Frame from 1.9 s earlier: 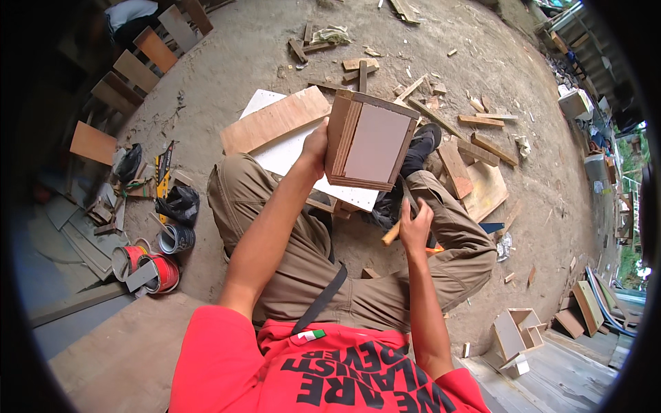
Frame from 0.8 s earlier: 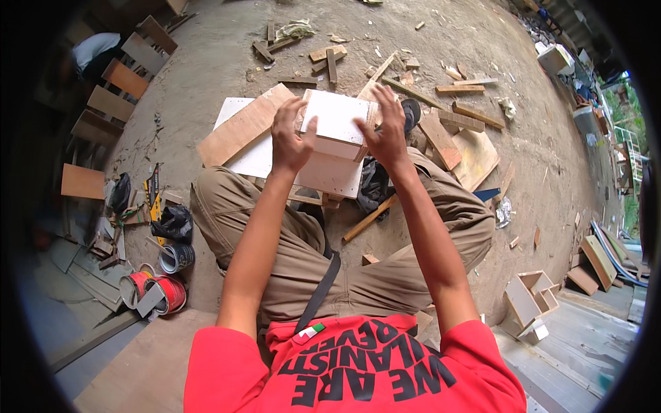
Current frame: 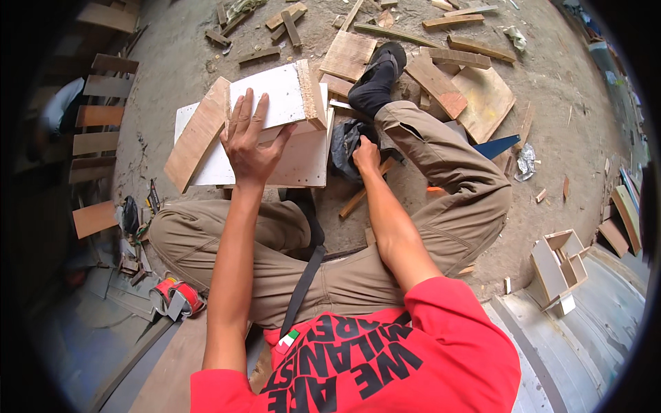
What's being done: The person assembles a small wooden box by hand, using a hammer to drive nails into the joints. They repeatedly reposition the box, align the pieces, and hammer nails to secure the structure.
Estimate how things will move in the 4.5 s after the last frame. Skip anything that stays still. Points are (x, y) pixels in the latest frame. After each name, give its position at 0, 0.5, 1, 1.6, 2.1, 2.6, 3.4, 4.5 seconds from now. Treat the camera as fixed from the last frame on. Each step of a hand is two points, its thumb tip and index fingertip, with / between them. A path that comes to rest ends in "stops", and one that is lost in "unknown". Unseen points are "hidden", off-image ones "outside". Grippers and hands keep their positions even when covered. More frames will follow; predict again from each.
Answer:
small metal nails: hidden hidden (371, 137) (352, 115) (358, 134) (316, 147) hidden (340, 140)
left hand: (293, 126)/(269, 96) (296, 126)/(272, 94) (300, 118)/(276, 90) (305, 113)/(296, 91) (357, 130)/(356, 132) (324, 146)/(318, 146) (321, 161)/(317, 163) (335, 148)/(334, 142)
right hand: (359, 145)/(361, 141) (362, 141)/(362, 144) (365, 134)/(367, 138) (359, 115)/(355, 108) (351, 140)/(355, 133) (376, 164)/(377, 166) (347, 158)/(351, 155) (356, 136)/(349, 139)

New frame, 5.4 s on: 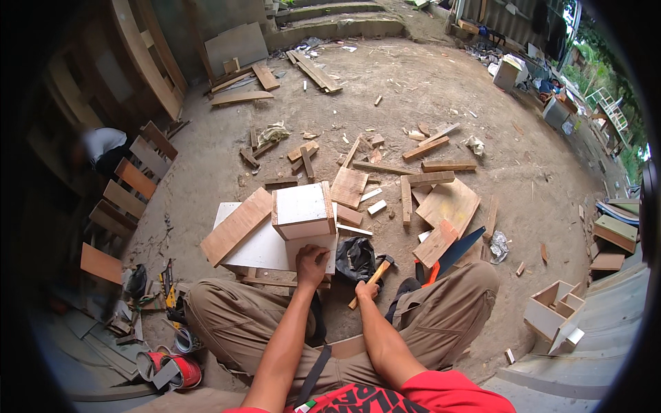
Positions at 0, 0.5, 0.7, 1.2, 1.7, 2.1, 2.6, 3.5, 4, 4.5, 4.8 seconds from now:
claw hammer with wooden handle: (373, 281) (372, 241) (370, 244) (351, 281) (347, 278) (340, 284) (340, 280) (342, 280) (341, 280) (351, 275) (351, 272)
right hand: (362, 283)/(369, 287) (360, 247)/(366, 251) (361, 253)/(362, 261) (349, 298)/(351, 304) (345, 298)/(348, 303) (342, 307)/(346, 306) (341, 305)/(346, 303) (343, 305)/(350, 301) (343, 305)/(351, 301) (348, 297)/(352, 298) (340, 295)/(347, 296)

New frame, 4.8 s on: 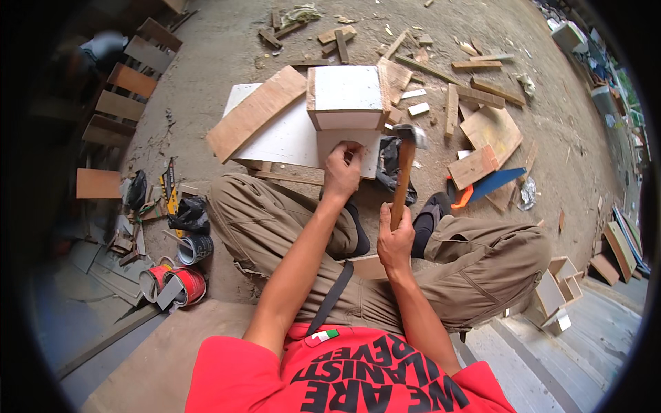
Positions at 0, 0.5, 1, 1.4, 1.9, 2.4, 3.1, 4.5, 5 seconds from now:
claw hammer with wooden handle: (403, 181) (402, 153) (413, 158) (417, 161) (411, 169) (397, 175) (395, 173) (403, 171) (403, 172)
small metal nails: (357, 151) (368, 184) (376, 183) (376, 179) (359, 154) (356, 153) (357, 150) (360, 144) (359, 142)
left hand: (361, 150)/(359, 144) (361, 183)/(362, 181) (370, 186)/(371, 182) (368, 180)/(369, 175) (357, 158)/(359, 153) (353, 157)/(352, 153) (353, 153)/(353, 151) (353, 149)/(357, 144) (353, 146)/(354, 141)
right hand: (384, 205)/(390, 207) (371, 186)/(381, 183) (381, 187)/(390, 182) (386, 184)/(395, 181) (385, 191)/(394, 188) (377, 202)/(385, 197) stops

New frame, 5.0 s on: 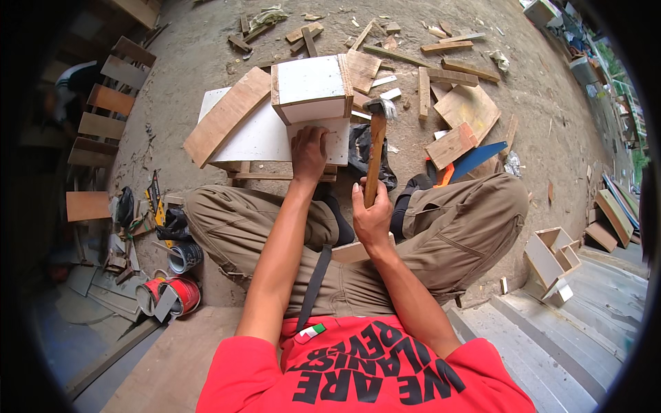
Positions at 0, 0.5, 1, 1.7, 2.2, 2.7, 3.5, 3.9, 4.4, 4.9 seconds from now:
claw hammer with wooden handle: (375, 155) (353, 164) (350, 166) (348, 166) (350, 161) (351, 159) stops
right hand: (357, 186)/(365, 181) (346, 194)/(353, 189) (350, 196)/(353, 190) (350, 190)/(355, 189) (351, 189)/(356, 186) (353, 189)/(359, 184) stops

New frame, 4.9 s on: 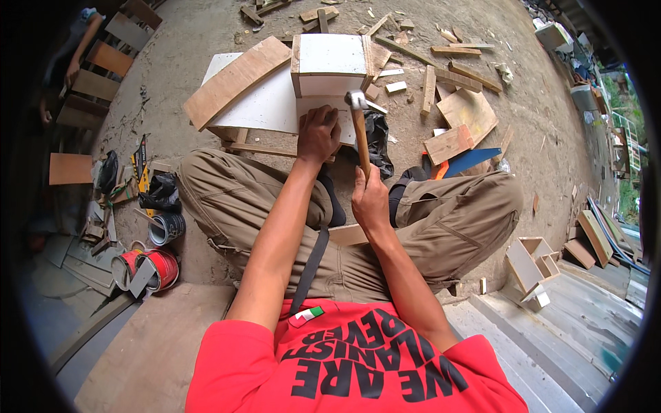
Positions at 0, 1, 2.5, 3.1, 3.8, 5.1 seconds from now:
small metal nails: (339, 110) (324, 106) (338, 112) (339, 113) stops
left hand: (336, 125)/(337, 113) (317, 118)/(320, 105) (335, 114)/(336, 110) (345, 106)/(345, 102) (337, 118)/(339, 114) (336, 132)/(340, 115)

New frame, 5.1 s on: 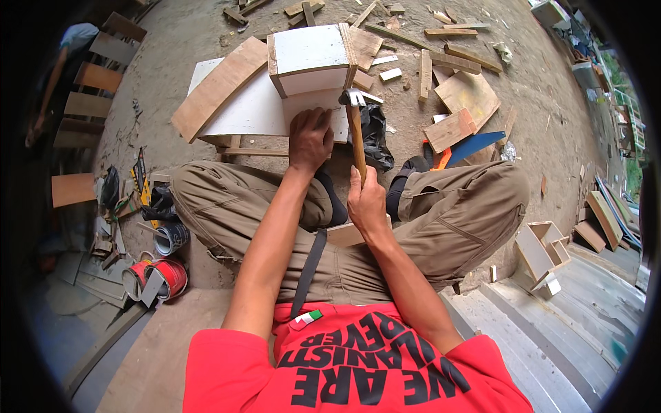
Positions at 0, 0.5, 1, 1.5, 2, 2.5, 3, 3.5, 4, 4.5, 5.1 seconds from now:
left hand: (328, 128)/(331, 110) (329, 127)/(331, 110) (329, 127)/(331, 109) (333, 124)/(329, 109) (333, 124)/(330, 106) (334, 119)/(331, 104) (330, 112)/(328, 111) (326, 113)/(326, 109) (326, 110)/(325, 107) (326, 117)/(325, 106) (330, 124)/(327, 105)

